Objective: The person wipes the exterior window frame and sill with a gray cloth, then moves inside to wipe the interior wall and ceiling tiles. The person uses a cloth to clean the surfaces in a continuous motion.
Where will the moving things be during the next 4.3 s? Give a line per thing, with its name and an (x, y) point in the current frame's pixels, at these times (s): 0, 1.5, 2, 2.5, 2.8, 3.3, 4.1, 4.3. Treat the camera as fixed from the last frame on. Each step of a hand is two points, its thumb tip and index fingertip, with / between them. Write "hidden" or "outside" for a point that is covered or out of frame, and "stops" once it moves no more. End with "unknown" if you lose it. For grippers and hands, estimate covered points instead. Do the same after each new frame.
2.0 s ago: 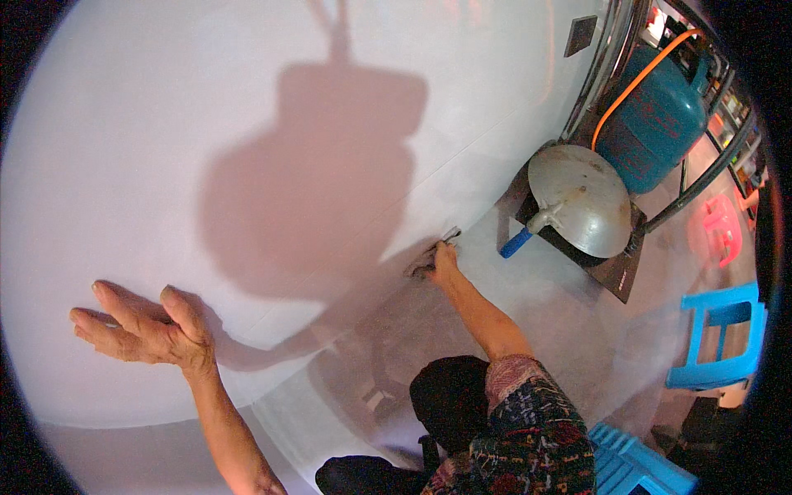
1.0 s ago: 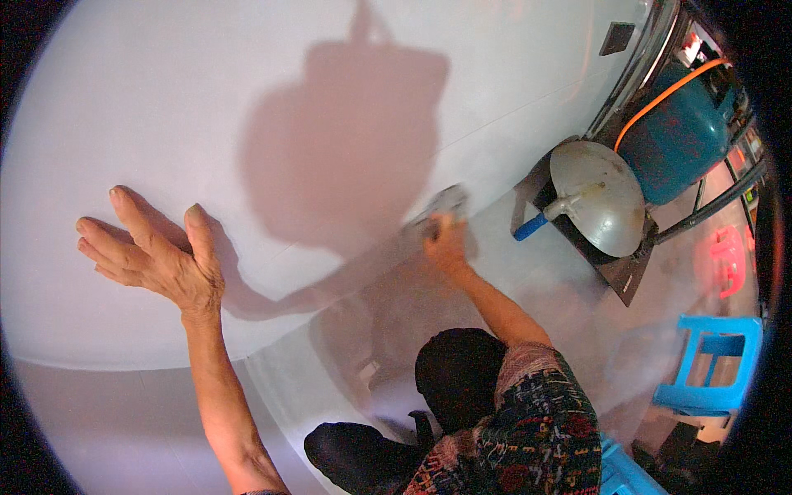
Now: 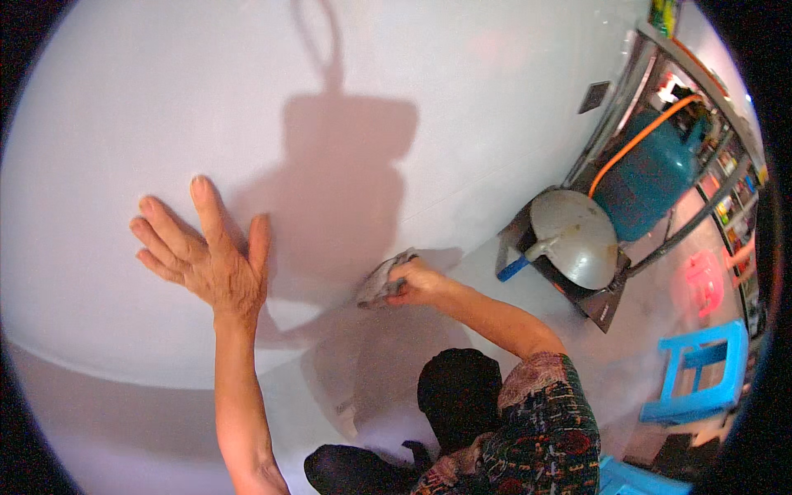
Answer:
gray cleaning cloth: (385, 280) outside outside (625, 67) (626, 46) (579, 54) (595, 123) (567, 137)
left hand: (262, 213)/(201, 178) (470, 11)/outside (456, 13)/outside (463, 5)/outside (468, 5)/outside (479, 3)/outside outside (486, 2)/outside

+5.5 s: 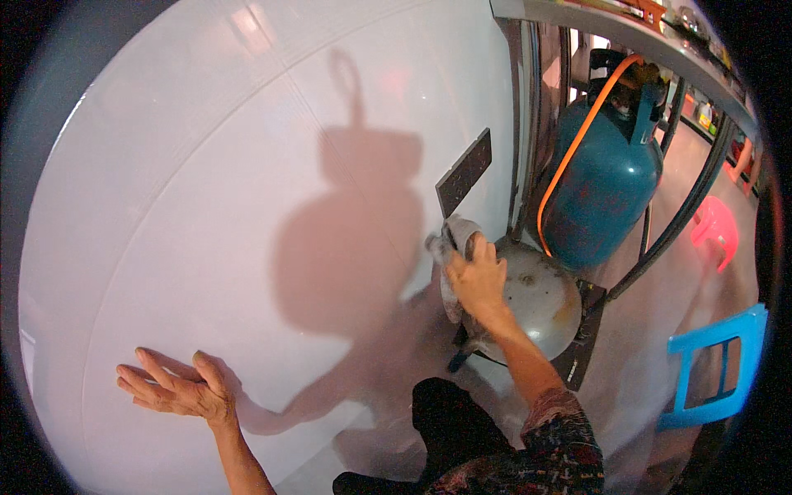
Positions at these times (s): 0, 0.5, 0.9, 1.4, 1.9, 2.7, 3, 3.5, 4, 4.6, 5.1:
gray cleaning cloth: (455, 254) (342, 196) (464, 70) (457, 65) (416, 2) (505, 160) (491, 217) (402, 277) (441, 285) (352, 192) (266, 203)
right hand: (452, 262)/(463, 253) (330, 240)/(319, 209) (422, 87)/(438, 45) (462, 29)/(469, 25) (353, 8)/outside (505, 136)/(509, 128) (498, 193)/(501, 192) (370, 292)/(392, 261) (452, 265)/(459, 268) (313, 196)/(316, 147) (235, 210)/(214, 162)

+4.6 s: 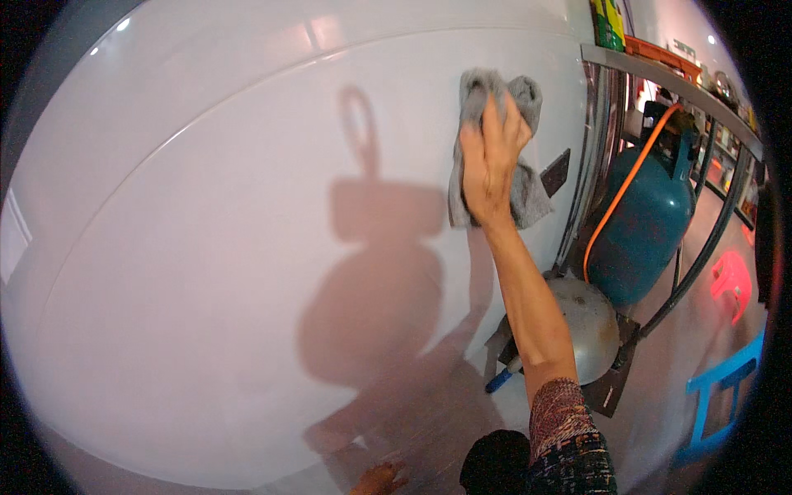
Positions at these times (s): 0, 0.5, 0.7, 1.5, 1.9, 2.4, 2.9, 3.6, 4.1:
gray cleaning cloth: (499, 139) (448, 107) (442, 42) (155, 143) (124, 367) (174, 352) (190, 288) (190, 352) (71, 284)
left hand: (409, 481)/(404, 461) (405, 480)/(401, 466) (407, 471)/(405, 457) (402, 475)/(401, 457) (314, 484)/(278, 471) (248, 357)/(189, 341) (254, 313)/(191, 285) (215, 369)/(197, 349) (79, 324)/(52, 324)
right hand: (461, 135)/(477, 95) (403, 109)/(412, 56) (390, 18)/outside (128, 165)/(89, 124) (144, 408)/(102, 394) (223, 370)/(199, 303) (305, 316)/(298, 267) (243, 462)/(215, 455) (89, 296)/(81, 272)

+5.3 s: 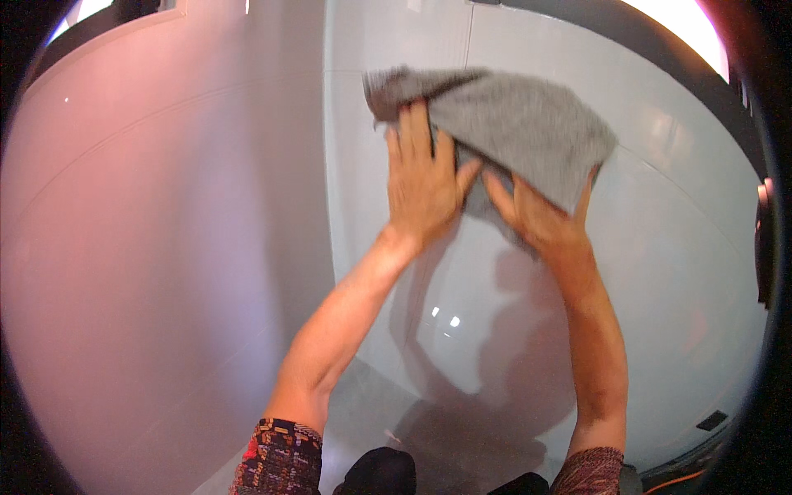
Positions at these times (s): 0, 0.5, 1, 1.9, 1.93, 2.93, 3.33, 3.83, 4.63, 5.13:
gray cleaning cloth: (495, 136) (388, 70) (472, 111) (634, 37) (627, 25) (360, 63) outside (682, 182) (561, 104) (430, 86)
left hand: (473, 162)/(442, 124) (379, 102)/(357, 97) (471, 147)/(427, 112) (613, 68)/(596, 19) (605, 59)/(584, 9) (366, 112)/(334, 108) (475, 8)/outside (647, 207)/(661, 160) (496, 128)/(491, 90) (389, 141)/(383, 109)
right hand: (498, 183)/(509, 147) (381, 82)/(408, 35) (492, 147)/(507, 87) (619, 64)/(642, 52) (609, 49)/(632, 38) (356, 73)/(381, 21) outside (667, 204)/(678, 186) (545, 124)/(547, 103) (423, 94)/(453, 54)

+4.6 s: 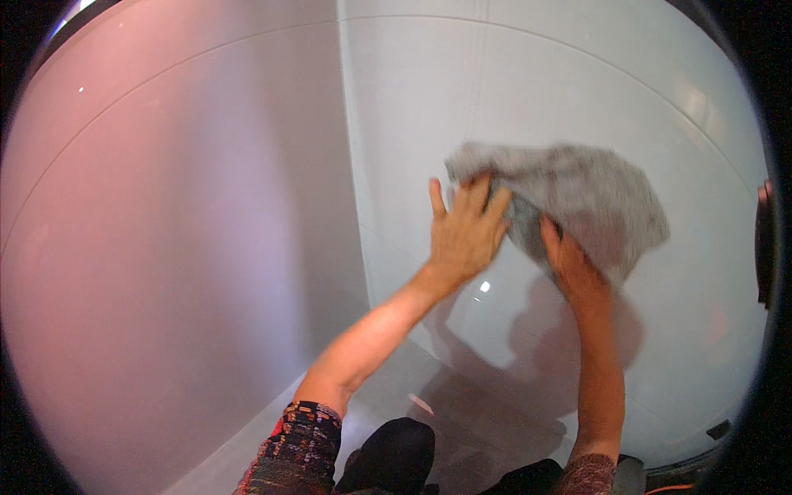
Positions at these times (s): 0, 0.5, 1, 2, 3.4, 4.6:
gray cleaning cloth: (567, 204) (449, 173) (469, 242) outside (726, 202) (690, 291)
left hand: (501, 226)/(501, 193) (414, 217)/(408, 191) (466, 292)/(449, 264) (502, 49)/(451, 13) (537, 138)/(496, 77) (554, 183)/(533, 116)
right hand: (548, 223)/(556, 198) (440, 193)/(470, 145) (474, 272)/(490, 225) (497, 4)/outside (700, 181)/(729, 160) (673, 262)/(681, 258)

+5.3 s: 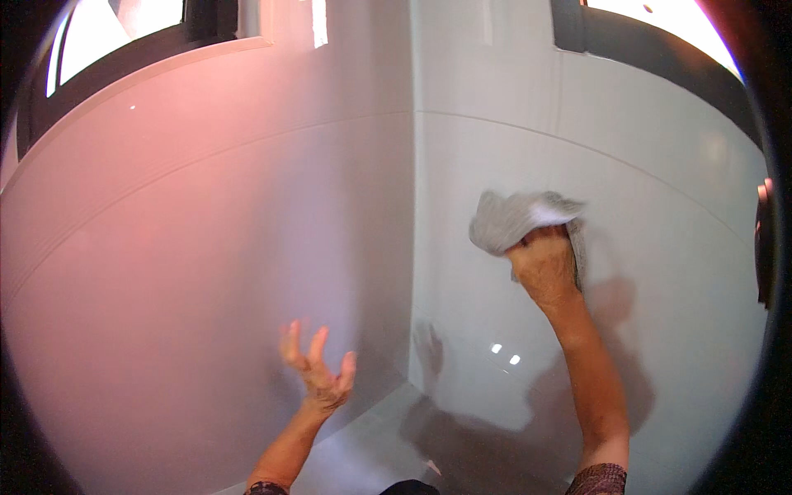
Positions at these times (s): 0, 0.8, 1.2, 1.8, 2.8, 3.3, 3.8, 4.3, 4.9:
gray cleaning cloth: (527, 223) (470, 156) (401, 61) (286, 65) (199, 312) (387, 181) (431, 346) (391, 253) (419, 232)
left hand: (347, 353)/(323, 329) (375, 362)/(357, 345) (186, 407)/(135, 388) (241, 362)/(190, 349) (256, 387)/(192, 373) (227, 337)/(181, 314) (245, 328)/(204, 306) (257, 324)/(201, 290) (257, 338)/(192, 300)
right hand: (510, 240)/(502, 220) (452, 166)/(458, 148) (348, 62)/(359, 44) (279, 90)/(287, 62) (199, 339)/(176, 297) (351, 194)/(363, 167) (436, 331)/(431, 331) (351, 278)/(355, 265) (373, 243)/(385, 220)

